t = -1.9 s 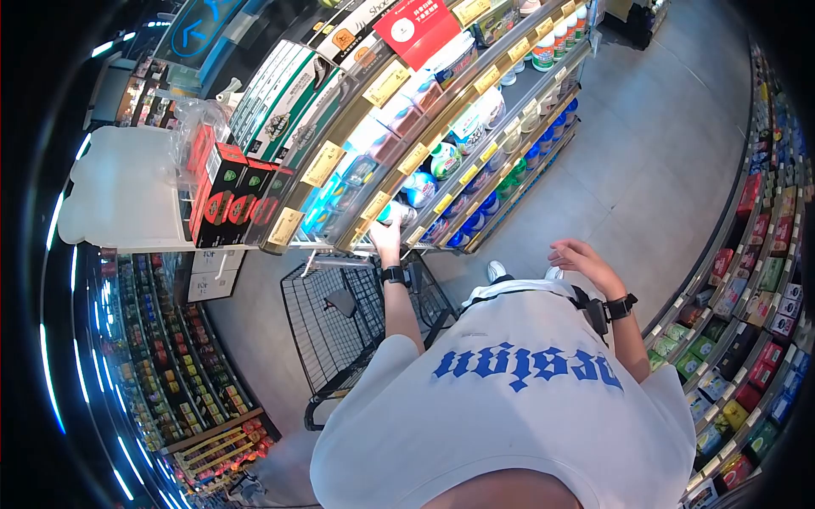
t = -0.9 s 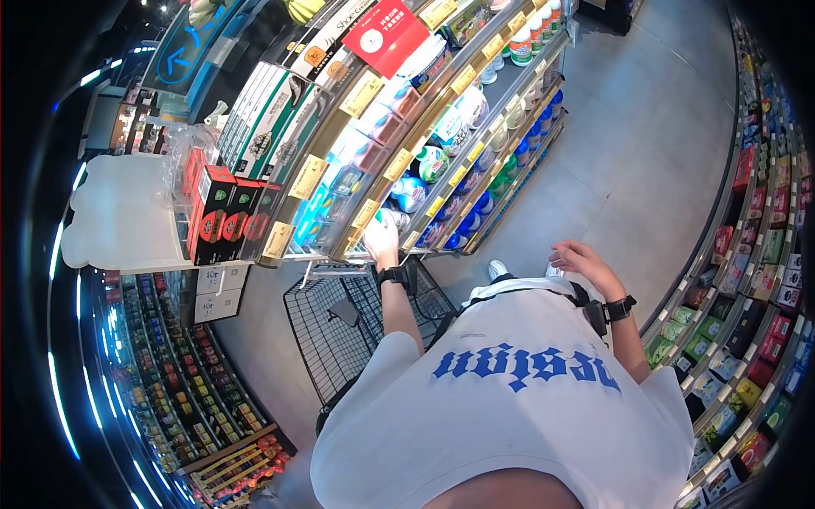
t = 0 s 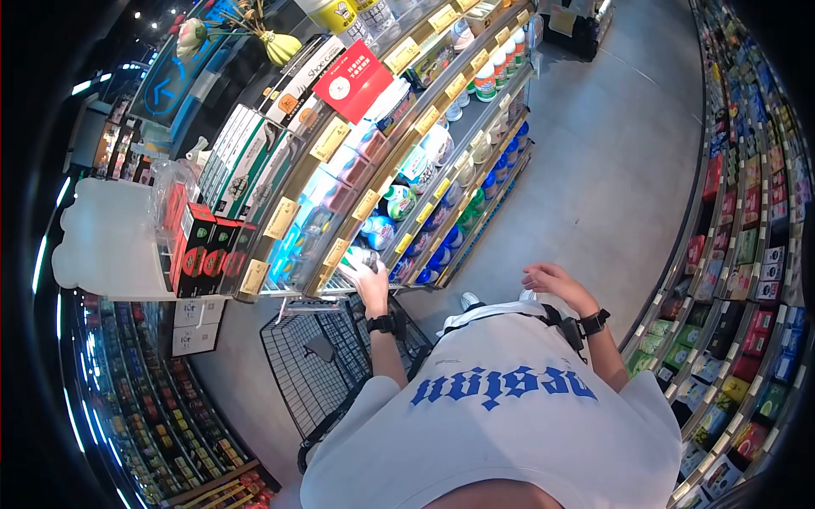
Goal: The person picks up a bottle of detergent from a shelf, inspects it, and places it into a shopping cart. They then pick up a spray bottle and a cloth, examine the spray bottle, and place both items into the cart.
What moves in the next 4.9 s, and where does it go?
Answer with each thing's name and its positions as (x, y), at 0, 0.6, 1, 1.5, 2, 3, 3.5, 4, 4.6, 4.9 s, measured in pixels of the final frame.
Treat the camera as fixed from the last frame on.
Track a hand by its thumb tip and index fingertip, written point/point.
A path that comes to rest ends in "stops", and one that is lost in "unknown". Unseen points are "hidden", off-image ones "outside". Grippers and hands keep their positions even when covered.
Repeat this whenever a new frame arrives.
black wire shopping cart: (327, 363) (327, 363) (335, 378) (320, 398) (347, 390) (375, 415) (360, 426) (335, 414) (307, 449) (305, 462)
left hand: (379, 261)/(340, 253) (384, 333)/(374, 333) (377, 421)/(369, 426) (379, 429)/(378, 437) (412, 426)/(407, 433) (431, 457)/(415, 454) (426, 461)/(406, 457) (379, 466)/(366, 468) (344, 469)/(334, 471) (343, 477)/(336, 479)
right hand: (534, 270)/(526, 273) (539, 272)/(532, 277) (504, 295)/(501, 300) (475, 343)/(477, 344) (502, 313)/(502, 317) (541, 356)/(540, 356) (466, 441)/(460, 430) (429, 466)/(440, 455) (385, 476)/(394, 473) (382, 474)/(393, 472)

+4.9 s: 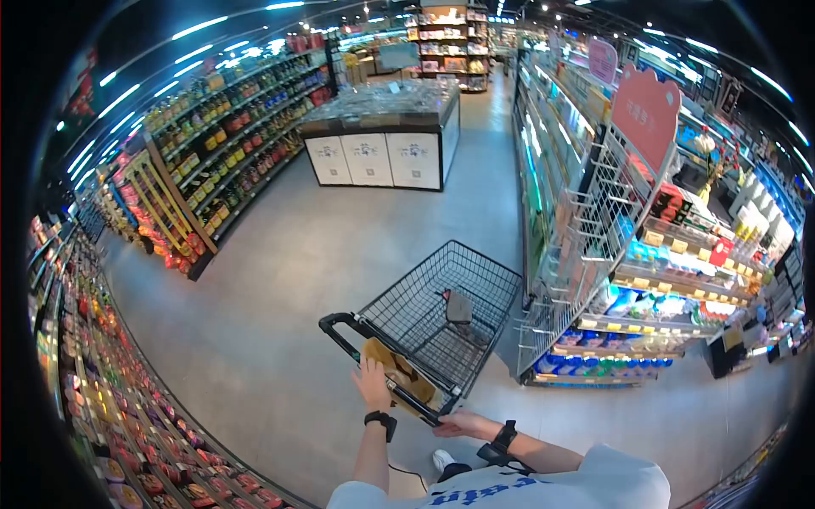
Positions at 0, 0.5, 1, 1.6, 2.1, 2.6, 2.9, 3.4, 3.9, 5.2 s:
black wire shopping cart: (430, 324) (432, 339) (452, 373) (457, 407) (498, 443) (527, 483) (547, 502) (589, 504) (611, 506) (646, 489)
pink and gray cloth: (457, 307) (457, 307) (457, 307) (457, 307) (457, 307) (457, 307) (457, 307) (457, 307) (457, 307) (621, 470)
left hand: (389, 375)/(382, 367) (416, 408)/(412, 399) (489, 460)/(479, 447) (544, 475)/(525, 470) (599, 478)/(585, 478) (627, 498)/(617, 503) outside (669, 499)/(664, 500) (685, 502)/(681, 503) (702, 493)/(693, 505)
right hand: (439, 417)/(436, 426) (488, 419)/(489, 427) (538, 438)/(540, 442) (566, 429)/(559, 435) (612, 423)/(609, 430) (645, 447)/(639, 449) (659, 465)/(651, 466) (677, 455)/(664, 455) (699, 457)/(696, 443) (635, 469)/(628, 465)

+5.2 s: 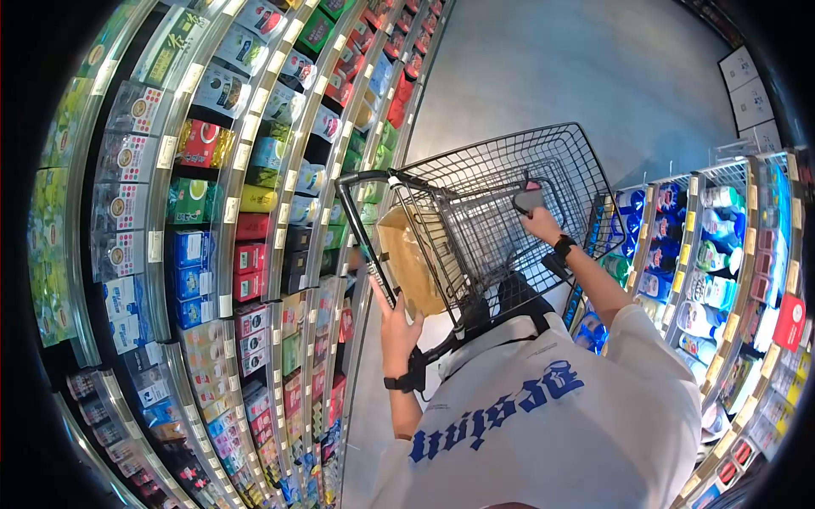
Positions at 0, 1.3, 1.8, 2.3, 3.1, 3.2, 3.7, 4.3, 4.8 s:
black wire shopping cart: (484, 229) (531, 219) stops
pink and gray cloth: (528, 199) (486, 370) (542, 375) (556, 384) (556, 388) (554, 392) (552, 399) stops
left hand: (416, 314)/(404, 293) (475, 361)/(481, 354) (498, 367)/(501, 359) (539, 380)/(538, 373) (539, 388)/(549, 385) (534, 383)/(544, 382) (532, 385)/(542, 376) (535, 394)/(545, 380) (536, 387)/(550, 382)
right hand: (522, 220)/(528, 218) (497, 373)/(491, 345) (559, 375)/(565, 366) (559, 388)/(559, 382) (552, 392)/(560, 367) (549, 387)/(554, 370) (548, 387)/(561, 376) (552, 385)/(556, 375) (542, 388)/(549, 377)

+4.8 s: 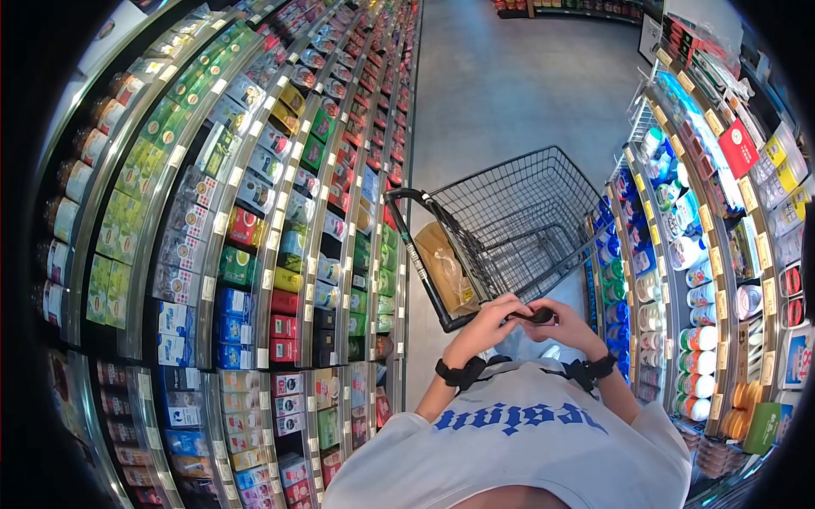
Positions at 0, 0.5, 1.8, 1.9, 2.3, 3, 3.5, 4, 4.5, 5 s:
pink and gray cloth: (536, 321) (533, 316) (561, 313) (567, 313) (584, 326) (632, 321) (664, 337) (683, 347) (689, 349) (684, 342)
left hand: (521, 324)/(530, 313) (522, 317)/(520, 310) (541, 301)/(548, 290) (557, 320)/(560, 302) (585, 321)/(581, 313) (635, 288)/(632, 289) (676, 260)/(678, 260) (697, 259)/(697, 239) (696, 265)/(695, 256) (688, 270)/(691, 257)
right hand: (533, 330)/(535, 319) (535, 325)/(530, 314) (572, 308)/(570, 296) (578, 312)/(574, 304) (589, 326)/(582, 327) (638, 324)/(634, 333) (671, 337)/(665, 336) (691, 351)/(686, 348) (695, 354)/(690, 350) (690, 346)/(686, 344)

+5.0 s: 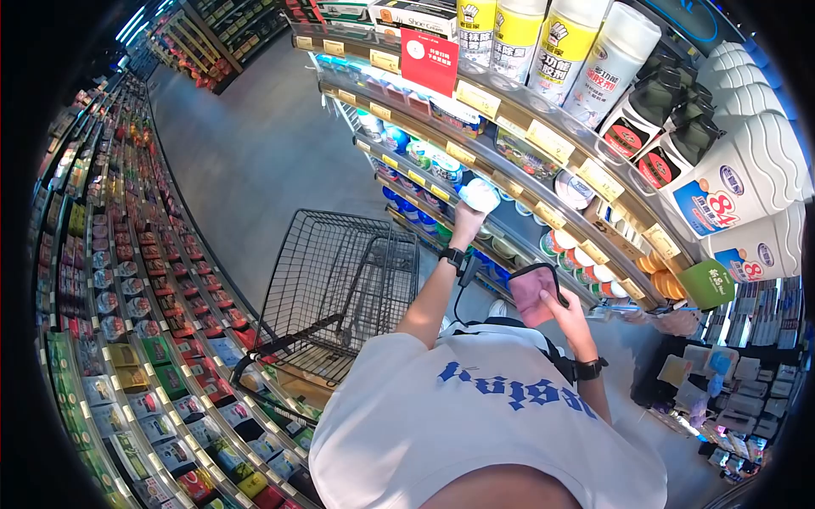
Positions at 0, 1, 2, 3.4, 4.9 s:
pink and gray cloth: (535, 293) (475, 266) (507, 359) (484, 372) (494, 395)
white spray bottle with dark blue collar: (479, 196) (442, 272) (476, 357) (444, 392) (338, 354)
left hand: (491, 203)/(484, 188) (452, 268)/(452, 262) (474, 331)/(484, 343) (425, 365)/(434, 374) (323, 334)/(326, 337)
right hand: (543, 294)/(540, 287) (480, 274)/(480, 257) (509, 350)/(494, 350) (491, 383)/(476, 376) (509, 381)/(497, 384)

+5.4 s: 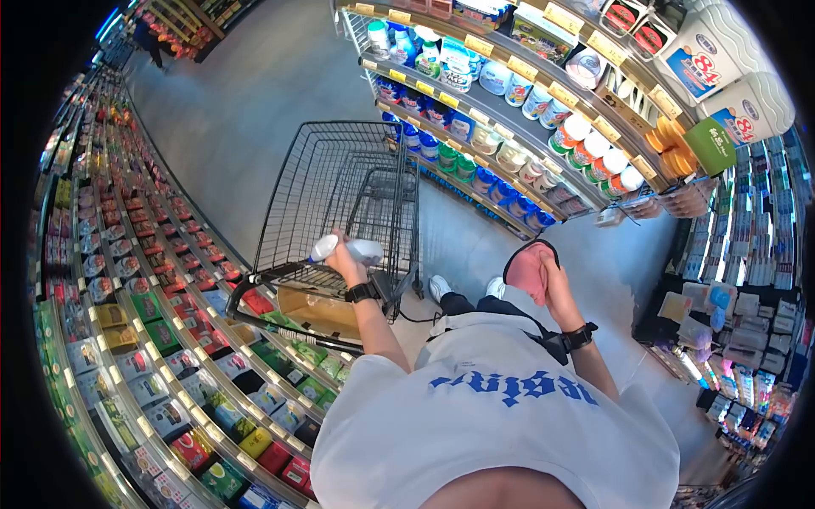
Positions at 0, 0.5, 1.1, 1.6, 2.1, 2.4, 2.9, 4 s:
pink and gray cloth: (530, 271) (523, 280) (499, 266) (500, 239) (559, 191) (555, 181) (538, 149) (529, 139)
white spray bottle with dark blue collar: (349, 251) (369, 259) (368, 260) (367, 266) (367, 266) hidden hidden hidden
left hand: (336, 229)/(339, 236) (374, 250)/(368, 250) (374, 256)/(382, 258) (409, 213)/(418, 217) (443, 124)/(438, 122) (473, 76)/(458, 71) (468, 76)/(446, 67) (465, 68)/(459, 65)
right hand: (546, 254)/(531, 262) (537, 263)/(522, 272) (513, 252)/(501, 260) (513, 224)/(509, 241) (572, 181)/(566, 194) (567, 172)/(557, 182) (552, 138)/(541, 144) (544, 129)/(531, 141)

